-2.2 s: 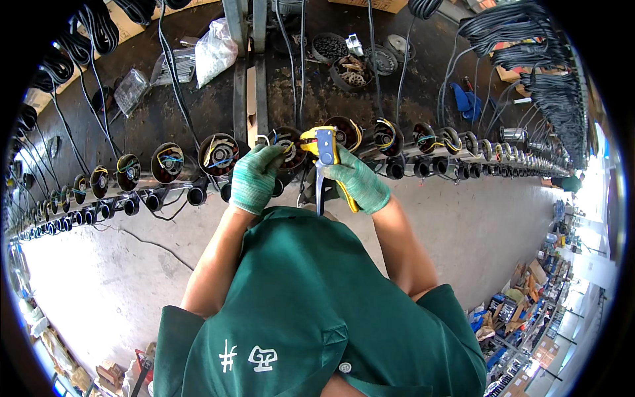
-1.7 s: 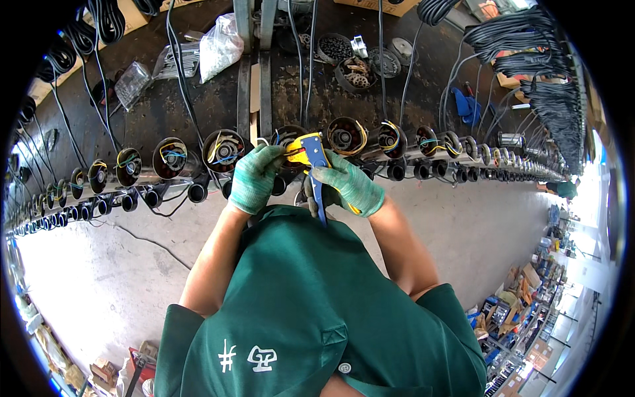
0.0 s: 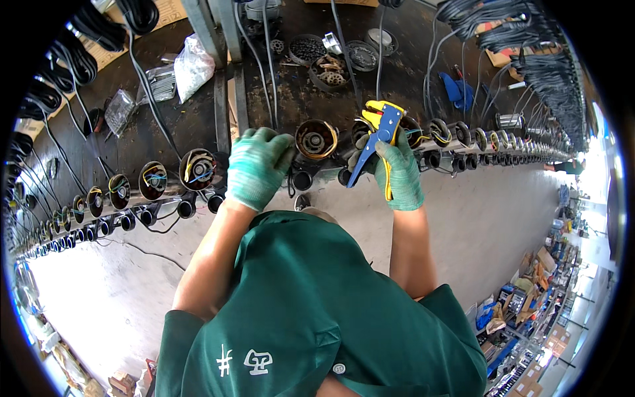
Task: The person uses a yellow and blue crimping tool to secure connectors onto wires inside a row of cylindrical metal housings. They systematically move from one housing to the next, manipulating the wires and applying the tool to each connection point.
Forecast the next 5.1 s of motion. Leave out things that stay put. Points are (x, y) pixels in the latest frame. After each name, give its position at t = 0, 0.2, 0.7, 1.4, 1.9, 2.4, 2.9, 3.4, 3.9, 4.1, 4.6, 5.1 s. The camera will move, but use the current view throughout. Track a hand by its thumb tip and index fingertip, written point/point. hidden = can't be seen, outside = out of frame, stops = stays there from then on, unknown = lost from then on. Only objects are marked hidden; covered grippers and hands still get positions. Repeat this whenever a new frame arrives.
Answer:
yellow and blue crimping tool: (385, 132) (391, 149) (381, 157) (353, 142) (350, 139) (378, 121) (358, 139) (361, 142) (362, 142) (362, 135) (364, 131) (364, 138)
orange and yellow wire leads: (321, 147) (333, 134) (327, 124) (325, 123) (325, 120) (325, 121) (327, 124) (327, 130) (326, 137) (324, 133) (330, 129) (336, 134)
left hand: (288, 152)/(288, 139) (328, 153)/(319, 139) (317, 140)/(314, 136) (322, 137)/(324, 136) (321, 134)/(323, 133) (320, 136)/(319, 135) (324, 135)/(324, 132) (325, 143)/(325, 136) (324, 148)/(325, 143) (321, 144)/(321, 138) (324, 144)/(326, 136) (329, 148)/(327, 141)
right hand: (378, 143)/(376, 118) (387, 159)/(384, 136) (379, 171)/(370, 148) (358, 150)/(342, 136) (354, 149)/(339, 136) (372, 136)/(365, 114) (365, 151)/(344, 137) (369, 150)/(346, 144) (363, 148)/(352, 147) (367, 146)/(348, 128) (366, 149)/(347, 120) (369, 149)/(346, 126)

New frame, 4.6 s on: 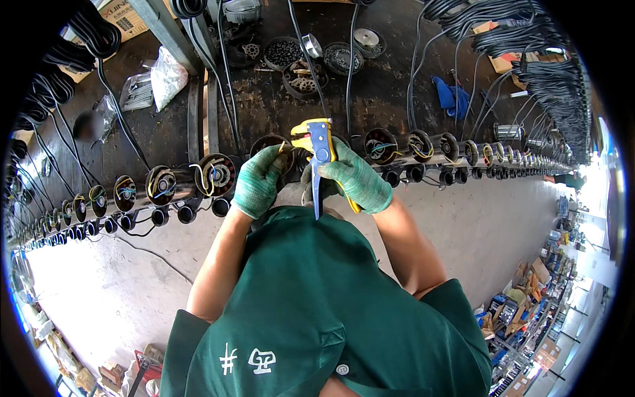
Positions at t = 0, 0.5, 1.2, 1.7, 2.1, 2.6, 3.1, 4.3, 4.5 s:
yellow and blue crimping tool: (320, 149) (320, 157) (334, 120) (317, 156) (318, 151) (326, 125) (316, 133) stops
left hand: (283, 160)/(287, 151) (290, 163)/(290, 156) (282, 152)/(287, 147) (287, 156)/(287, 140) (286, 155)/(287, 139) (284, 153)/(281, 137) (284, 158)/(284, 148) (292, 165)/(289, 152) (290, 165)/(288, 158)
right hand: (320, 170)/(305, 135) (322, 171)/(303, 142) (324, 139)/(316, 110) (317, 170)/(302, 144) (316, 162)/(301, 148) (313, 151)/(313, 111) (304, 161)/(306, 116) (302, 154)/(306, 118) (300, 151)/(304, 114)

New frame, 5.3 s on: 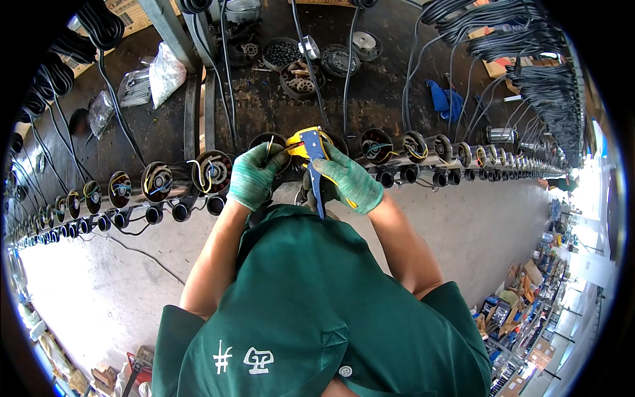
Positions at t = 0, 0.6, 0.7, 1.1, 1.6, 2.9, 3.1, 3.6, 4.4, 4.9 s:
yellow and blue crimping tool: (316, 156) (328, 133) (326, 139) (378, 132) (393, 156) (438, 197) (437, 204) (453, 203) (462, 163) (427, 140)
multicolored wire leads: hidden hidden hidden hidden hidden (376, 151) (376, 151) (376, 151) (398, 131) (398, 128)
left hand: (284, 156)/(285, 151) (277, 151)/(278, 148) (277, 152)/(278, 148) (274, 149)/(261, 126) (324, 147)/(312, 141) (356, 150)/(359, 142) (347, 139)/(351, 134) (401, 198)/(410, 189) (400, 136)/(398, 132) (394, 133)/(394, 131)
right hand: (317, 164)/(306, 143) (326, 141)/(313, 123) (326, 143)/(310, 125) (378, 140)/(366, 122) (395, 159)/(383, 143) (433, 199)/(432, 189) (432, 207)/(432, 196) (446, 205)/(448, 195) (460, 172)/(452, 155) (431, 145)/(415, 135)

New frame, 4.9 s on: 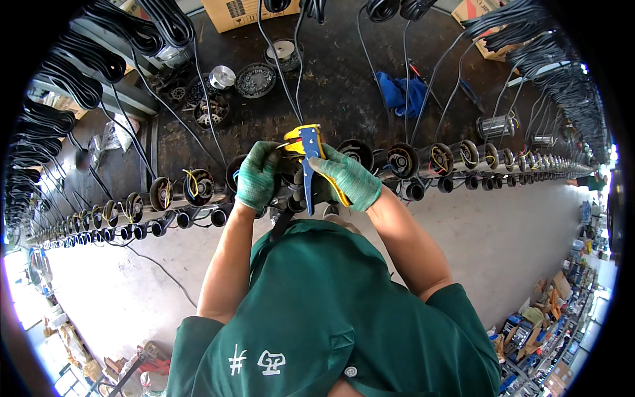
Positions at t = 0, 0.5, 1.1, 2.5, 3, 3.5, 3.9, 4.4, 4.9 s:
yellow and blue crimping tool: (312, 154) (303, 149) (325, 137) (309, 134) (329, 152) (316, 157) (315, 156) (315, 149) (349, 108)
left hand: (278, 153)/(282, 150) (279, 149)/(280, 147) (280, 148)/(279, 137) (279, 145)/(280, 141) (289, 157)/(286, 145) (287, 155)/(286, 148) (286, 156)/(284, 149) (286, 153)/(285, 148) (279, 144)/(280, 142)
right hand: (312, 160)/(298, 150) (302, 152)/(294, 146) (320, 146)/(314, 126) (307, 142)/(300, 126) (325, 161)/(315, 140) (318, 166)/(302, 149) (318, 162)/(302, 151) (316, 155)/(303, 149) (341, 118)/(341, 99)

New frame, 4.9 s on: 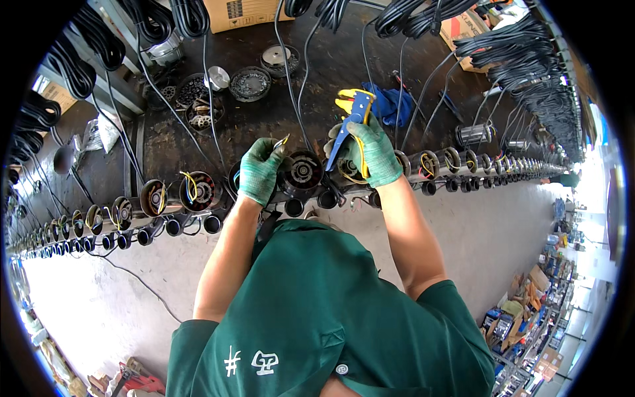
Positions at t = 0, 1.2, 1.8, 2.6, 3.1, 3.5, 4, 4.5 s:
yellow and blue crimping tool: (357, 117) (410, 167) (373, 157) (388, 149) (405, 162) (389, 159) (363, 154) (360, 143)
multicolored wire leads: (282, 141) (252, 179) stops
yellow and black wire leads: (351, 174) (344, 147) (345, 151) (340, 137) (352, 175) (345, 140) (335, 140) (331, 135)
left hand: (283, 148)/(283, 146) (336, 157)/(336, 157) (339, 160)/(341, 155) (335, 150)/(334, 147) (343, 185)/(347, 165) (336, 152)/(337, 149) (330, 150)/(330, 147) (328, 145)/(328, 145)
right hand: (351, 126)/(348, 108) (406, 182)/(398, 156) (379, 166)/(358, 154) (387, 158)/(378, 134) (402, 173)/(395, 153) (391, 170)/(376, 148) (363, 162)/(347, 146) (359, 154)/(346, 143)

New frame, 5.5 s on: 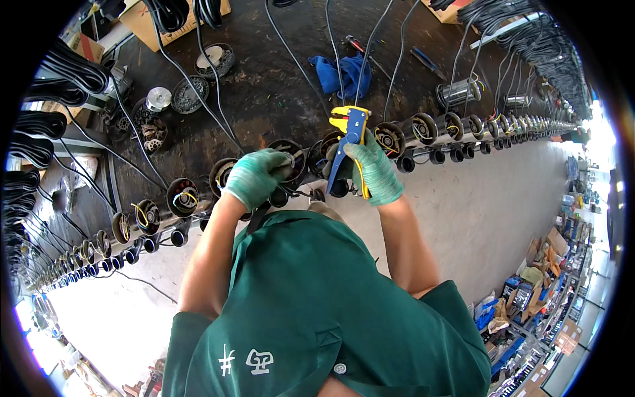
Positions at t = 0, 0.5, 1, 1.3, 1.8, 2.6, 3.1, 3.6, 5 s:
yellow and blue crimping tool: (353, 135) (304, 152) (308, 152) (308, 151) (326, 110) (402, 155) (392, 165) (406, 169) (387, 163)
yellow and black wire leads: (293, 157) (273, 148) (277, 154) (276, 153) (264, 139) (279, 154) (289, 164) stops
dark wire leads: hidden hidden hidden hidden hidden (337, 152) (343, 151) (368, 161) (358, 157)
left hand: (289, 171)/(289, 160) (276, 159)/(276, 156) (281, 163)/(279, 159) (278, 161)/(277, 152) (267, 149)/(271, 149) (320, 166)/(322, 158) (347, 148)/(347, 146) (356, 163)/(360, 157) (355, 164)/(353, 157)
right hand: (347, 147)/(339, 125) (307, 164)/(292, 149) (312, 163)/(297, 151) (310, 162)/(295, 147) (317, 128)/(310, 101) (394, 171)/(395, 143) (385, 182)/(383, 155) (399, 187)/(400, 155) (391, 171)/(373, 154)

